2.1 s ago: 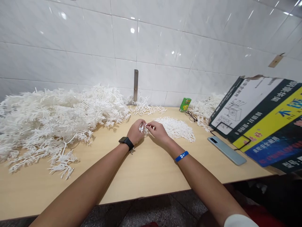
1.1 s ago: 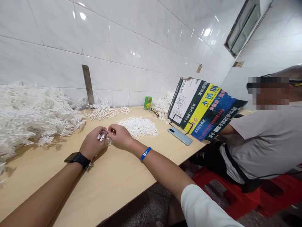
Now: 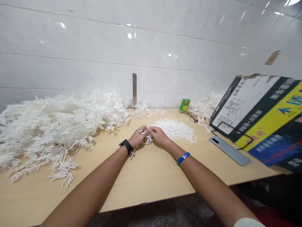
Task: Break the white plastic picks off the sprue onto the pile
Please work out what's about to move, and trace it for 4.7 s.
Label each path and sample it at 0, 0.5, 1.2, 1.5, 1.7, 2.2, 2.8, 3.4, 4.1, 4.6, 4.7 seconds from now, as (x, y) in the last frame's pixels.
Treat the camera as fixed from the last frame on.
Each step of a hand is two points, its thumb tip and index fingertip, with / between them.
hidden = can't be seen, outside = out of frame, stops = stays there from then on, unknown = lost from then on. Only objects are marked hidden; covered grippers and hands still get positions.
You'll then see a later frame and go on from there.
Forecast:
white plastic sprue with picks: (145, 137) (147, 138) (139, 134) (139, 136) (144, 136) (145, 130) (151, 136) (147, 126) stops
left hand: (150, 131)/(147, 133) (149, 129)/(146, 132) (133, 118)/(142, 121) (136, 118)/(144, 124) (142, 121)/(145, 121) (143, 123)/(143, 126) (150, 132)/(156, 132) (149, 126)/(150, 127) (147, 128)/(146, 135) (146, 126)/(144, 133) (146, 126)/(143, 133)
right hand: (147, 130)/(150, 135) (157, 122)/(159, 129) (145, 133)/(143, 130) (145, 132)/(146, 137) (150, 126)/(150, 132) (150, 127)/(150, 133) (149, 131)/(147, 129) (151, 124)/(147, 127) (156, 127)/(156, 131) (146, 131)/(145, 129) (146, 131)/(146, 131)

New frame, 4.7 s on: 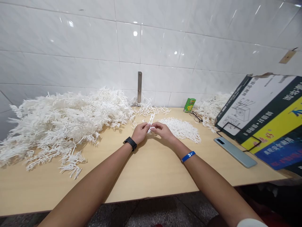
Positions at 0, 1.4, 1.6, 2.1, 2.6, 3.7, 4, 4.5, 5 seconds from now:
white plastic sprue with picks: (151, 124) (153, 127) (153, 128) (151, 131) (149, 124) (148, 123) (143, 120) (143, 118) (141, 119)
left hand: (150, 124)/(148, 131) (152, 126)/(154, 131) (153, 127)/(154, 131) (155, 126)/(159, 132) (153, 123)/(157, 128) (149, 121)/(152, 126) (144, 117)/(148, 123) (146, 120)/(148, 121) (141, 121)/(143, 115)
right hand: (151, 129)/(151, 128) (149, 135)/(152, 139) (149, 135)/(150, 139) (148, 134)/(153, 141) (147, 131)/(150, 141) (145, 135)/(151, 143) (144, 136)/(148, 143) (150, 129)/(152, 135) (153, 129)/(151, 132)

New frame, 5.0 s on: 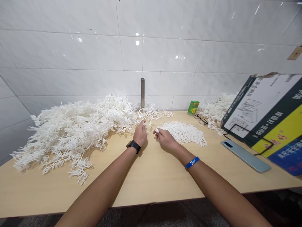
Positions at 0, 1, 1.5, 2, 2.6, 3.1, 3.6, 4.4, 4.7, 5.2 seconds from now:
white plastic sprue with picks: (145, 124) (142, 123) (149, 125) (151, 125) (149, 126) (141, 127) (142, 127) (149, 124) (150, 124) (145, 125)
left hand: (146, 125)/(146, 120) (141, 120)/(144, 119) (149, 124)/(153, 123) (156, 129)/(159, 129) (153, 127)/(156, 130) (139, 122)/(144, 125) (140, 122)/(147, 123) (153, 126)/(158, 127) (154, 127)/(158, 128) (147, 122)/(154, 126)
right hand: (157, 133)/(155, 136) (156, 131)/(155, 136) (155, 131)/(153, 133) (152, 135)/(154, 139) (154, 138)/(156, 144) (150, 142)/(156, 145) (159, 127)/(158, 134) (152, 136)/(152, 140) (152, 138)/(155, 143) (153, 133)/(156, 139)

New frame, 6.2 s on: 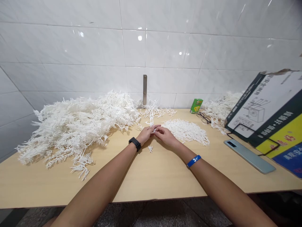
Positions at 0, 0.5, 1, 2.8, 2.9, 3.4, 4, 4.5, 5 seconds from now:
white plastic sprue with picks: (152, 122) (142, 125) (147, 126) hidden (149, 90) hidden hidden hidden hidden
small cluster of white plastic picks: (151, 148) (151, 148) (151, 148) (151, 148) (151, 148) (151, 148) (149, 146) (152, 128) (153, 128)
left hand: (156, 125)/(161, 126) (141, 119)/(145, 121) (148, 118)/(153, 123) unknown
right hand: (155, 132)/(156, 135) (153, 137)/(155, 141) (158, 128)/(157, 125) unknown

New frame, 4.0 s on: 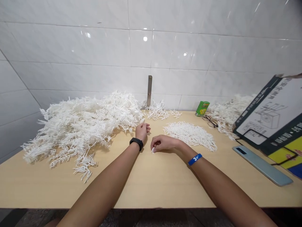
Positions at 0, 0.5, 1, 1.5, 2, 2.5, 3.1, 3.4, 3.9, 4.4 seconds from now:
small cluster of white plastic picks: (153, 149) (156, 131) (158, 130) (157, 130) (155, 131) (157, 131) (154, 132) (154, 133) (148, 139) (146, 142)
left hand: (147, 123)/(149, 126) (156, 128)/(156, 130) (157, 129)/(157, 132) (158, 128)/(157, 133) (155, 127)/(154, 131) (159, 127)/(160, 129) (156, 125)/(159, 127) (156, 125)/(159, 129) (152, 121)/(155, 124) (155, 125)/(156, 126)
right hand: (155, 153)/(151, 150) (158, 132)/(156, 131) (160, 127)/(157, 128) (158, 128)/(160, 132) (157, 130)/(158, 132) (157, 131)/(157, 133) (155, 134)/(157, 138) (156, 135)/(159, 138) (151, 141)/(154, 145) (150, 143)/(152, 148)

